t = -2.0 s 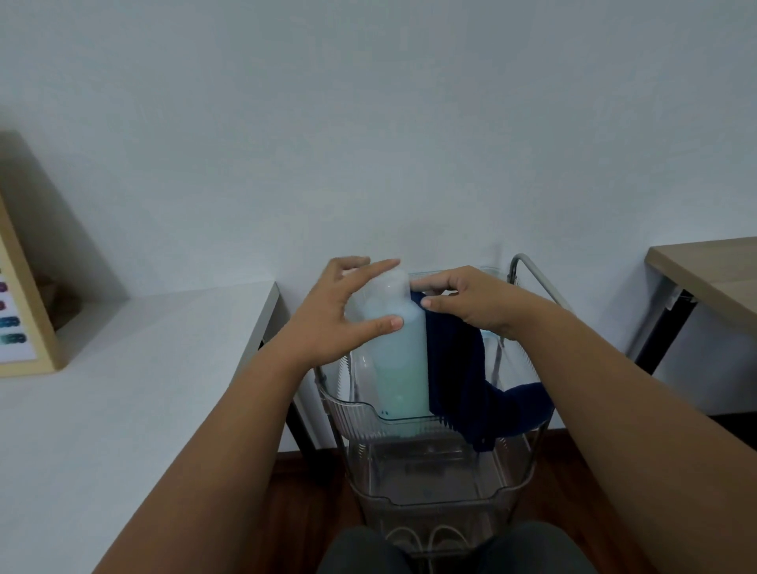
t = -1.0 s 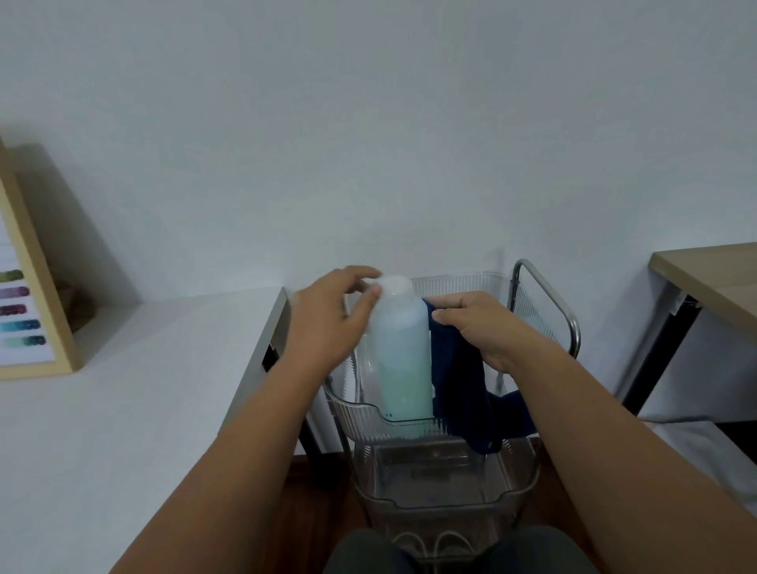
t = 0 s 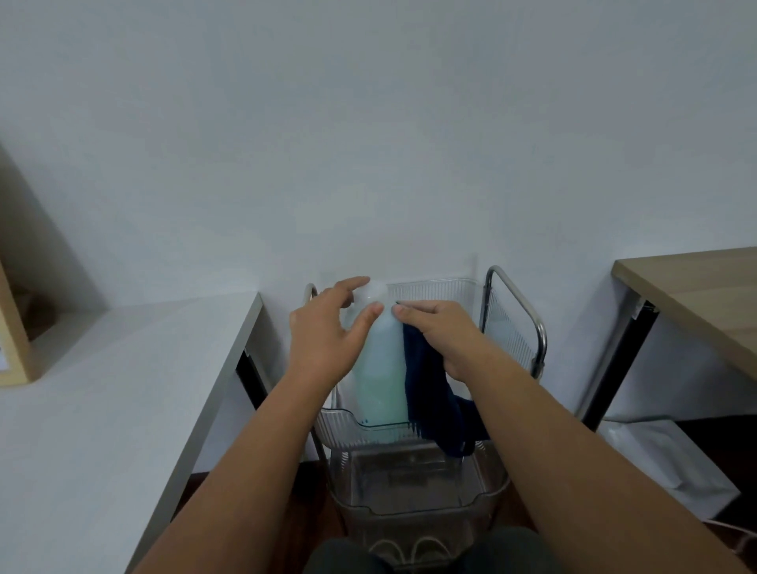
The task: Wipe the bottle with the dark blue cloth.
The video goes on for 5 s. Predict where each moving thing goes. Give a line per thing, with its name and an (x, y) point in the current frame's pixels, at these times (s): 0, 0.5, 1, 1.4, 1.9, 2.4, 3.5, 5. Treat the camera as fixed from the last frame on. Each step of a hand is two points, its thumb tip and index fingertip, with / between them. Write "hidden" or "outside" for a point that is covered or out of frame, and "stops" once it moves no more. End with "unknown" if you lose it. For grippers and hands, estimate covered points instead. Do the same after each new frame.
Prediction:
translucent bottle of green liquid: (380, 362) (379, 361) (379, 362) (379, 365) (359, 351) (361, 254) (382, 231) (388, 257)
dark blue cloth: (435, 396) (437, 397) (437, 397) (421, 401) (453, 424) (410, 393) (439, 383) (435, 394)
left hand: (379, 302)/(368, 278) (391, 296)/(385, 280) (385, 299)/(375, 285) (371, 309)/(361, 280) (390, 314)/(320, 276) (363, 214)/(285, 181) (371, 205)/(344, 167) (431, 258)/(371, 221)
right hand: (391, 309)/(389, 306) (393, 307)/(388, 305) (390, 306)/(385, 302) (388, 316)/(377, 319) (369, 363)/(389, 325) (393, 345)/(424, 279) (400, 333)/(421, 244) (416, 341)/(461, 271)

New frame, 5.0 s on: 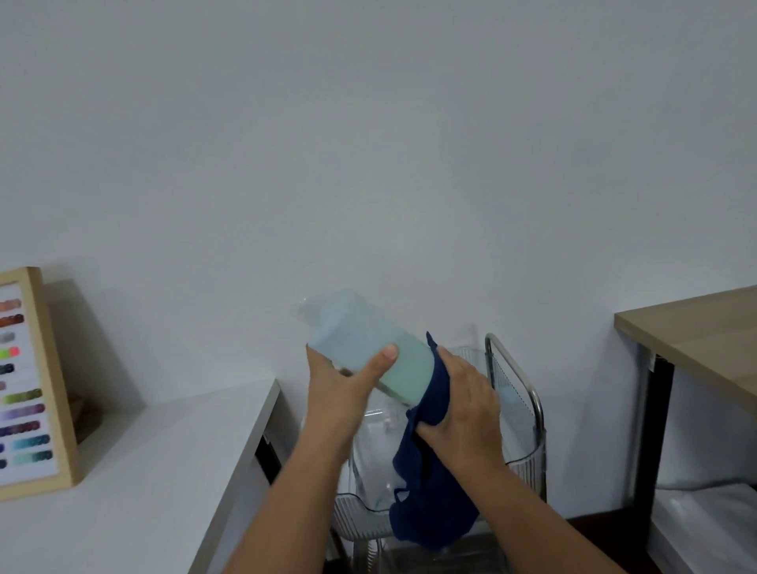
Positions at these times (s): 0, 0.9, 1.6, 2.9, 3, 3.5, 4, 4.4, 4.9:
translucent bottle of green liquid: (369, 346) (323, 345) (325, 350) (316, 379) (315, 377) (306, 383) (289, 375) (288, 361) (305, 357)
dark blue cloth: (428, 473) (426, 476) (417, 461) (400, 484) (405, 482) (385, 457) (383, 482) (392, 470) (392, 484)
left hand: (394, 349)/(351, 318) (377, 357)/(339, 345) (351, 347)/(322, 332) (354, 371)/(345, 361) (356, 370)/(342, 358) (336, 367)/(354, 371) (305, 354)/(328, 369) (314, 347)/(319, 346) (350, 355)/(342, 341)
right hand: (408, 420)/(440, 350) (388, 426)/(393, 342) (416, 398)/(410, 386) (376, 402)/(374, 360) (392, 391)/(391, 355) (385, 379)/(412, 336) (366, 368)/(389, 339) (369, 362)/(392, 340) (358, 381)/(371, 334)

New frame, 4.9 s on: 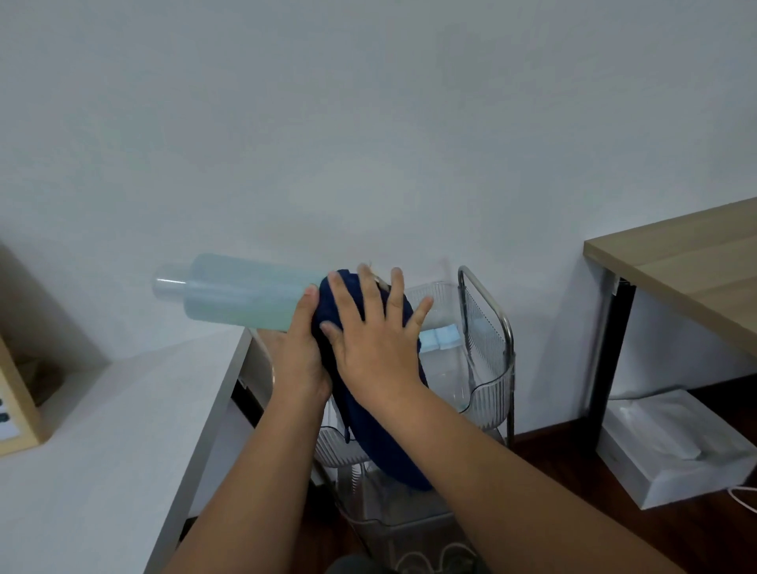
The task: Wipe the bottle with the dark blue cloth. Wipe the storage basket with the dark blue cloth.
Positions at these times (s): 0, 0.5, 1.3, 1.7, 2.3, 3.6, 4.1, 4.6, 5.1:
translucent bottle of green liquid: (266, 296) (275, 287) (328, 327) (319, 337) stops
dark blue cloth: (367, 414) (402, 406) (418, 410) (418, 412) (415, 356) (403, 415) (400, 407) (384, 416) (400, 417)
left hand: (316, 292)/(307, 278) (307, 280)/(268, 282) (352, 347)/(309, 323) (347, 349)/(302, 333) (388, 350)/(388, 350) (305, 349)/(300, 332) (304, 330)/(290, 326) (301, 334)/(289, 328) (293, 341)/(288, 330)
right hand: (326, 318)/(337, 269) (392, 319)/(389, 292) (431, 331)/(424, 330) (431, 329)/(424, 333) (398, 234)/(383, 223) (414, 375)/(423, 363) (390, 416)/(438, 373) (394, 413)/(392, 374) (416, 400)/(398, 395)

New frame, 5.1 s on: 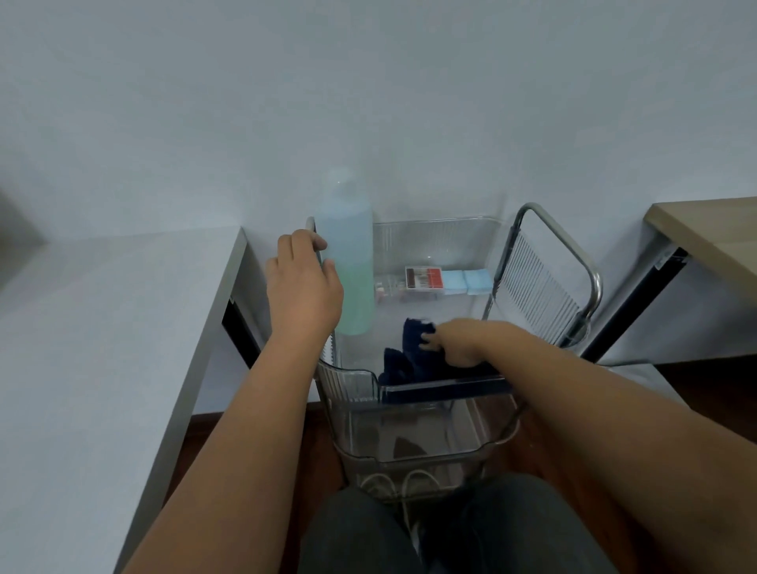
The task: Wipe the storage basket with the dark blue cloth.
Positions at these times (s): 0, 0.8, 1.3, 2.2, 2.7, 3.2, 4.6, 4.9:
dark blue cloth: (423, 365) (455, 350) (358, 384) (375, 364) (370, 396) (404, 341) (403, 377) (417, 376)
left hand: (322, 260)/(317, 244) (302, 314)/(315, 271) (300, 328)/(325, 286) (303, 334)/(329, 294) (306, 334)/(330, 295) (305, 332)/(329, 296) stops
right hand: (448, 350)/(422, 340) (460, 355)/(455, 326) (373, 376)/(378, 366) (372, 371)/(379, 357) (363, 372)/(362, 365) (408, 346)/(404, 322) (406, 363)/(406, 353) (425, 366)/(418, 358)

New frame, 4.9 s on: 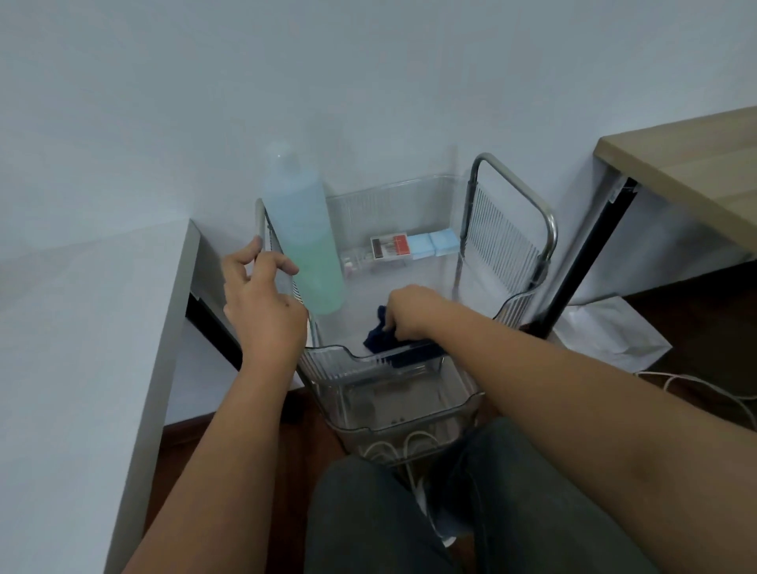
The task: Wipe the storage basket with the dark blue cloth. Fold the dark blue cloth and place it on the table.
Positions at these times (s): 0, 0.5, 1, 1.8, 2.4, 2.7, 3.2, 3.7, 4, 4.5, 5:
dark blue cloth: (393, 340) (329, 356) (433, 304) (447, 296) (380, 344) (368, 338) (404, 283) (436, 219) (437, 227) outside hidden
left hand: (269, 308)/(290, 274) (271, 311)/(292, 279) (268, 307)/(289, 278) (269, 311)/(291, 279) (279, 310)/(294, 275) (320, 305)/(315, 265) (365, 216)/(338, 211) (342, 180)/(324, 190) (240, 269)/(232, 296) unknown
right hand: (399, 329)/(392, 322) (323, 330)/(323, 326) (441, 285)/(443, 283) (460, 289)/(465, 278) (384, 322)/(394, 318) (343, 308)/(346, 293) (371, 201)/(372, 191) outside outside (323, 132)/(241, 112) outside

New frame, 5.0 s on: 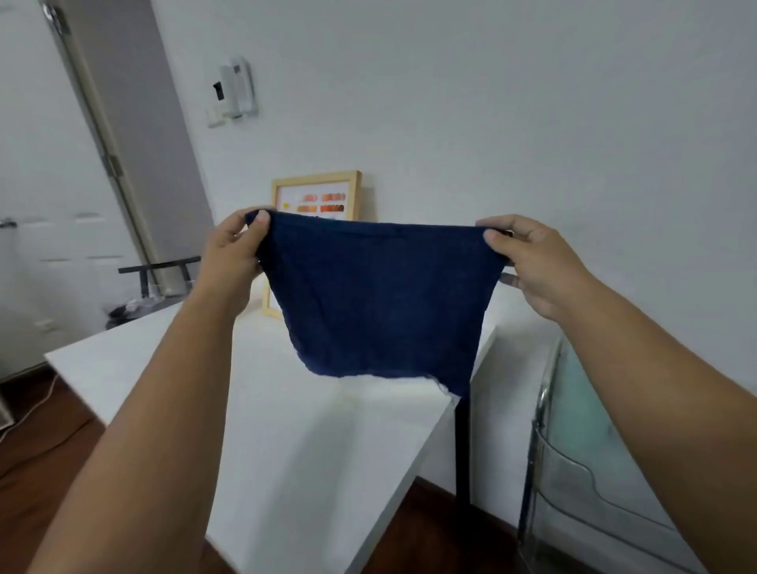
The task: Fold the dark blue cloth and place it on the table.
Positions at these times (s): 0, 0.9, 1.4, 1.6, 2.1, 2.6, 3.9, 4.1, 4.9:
dark blue cloth: (378, 302) (344, 439) (340, 434) (357, 429) (377, 429) (401, 400) (393, 396) (396, 401) (407, 406)
left hand: (267, 213)/(278, 213) (239, 411)/(247, 421) (251, 407)/(248, 406) (301, 383)/(294, 368) (418, 384)/(411, 384) (435, 323)/(430, 326) (321, 382)/(347, 387) (380, 380)/(395, 363) (398, 387)/(391, 362)
right hand: (483, 235)/(472, 228) (419, 367)/(405, 367) (413, 372)/(409, 364) (437, 359)/(459, 338) (435, 430)/(437, 444) (473, 351)/(478, 337) (394, 444)/(382, 433) (404, 404)/(399, 383) (404, 411)/(425, 380)

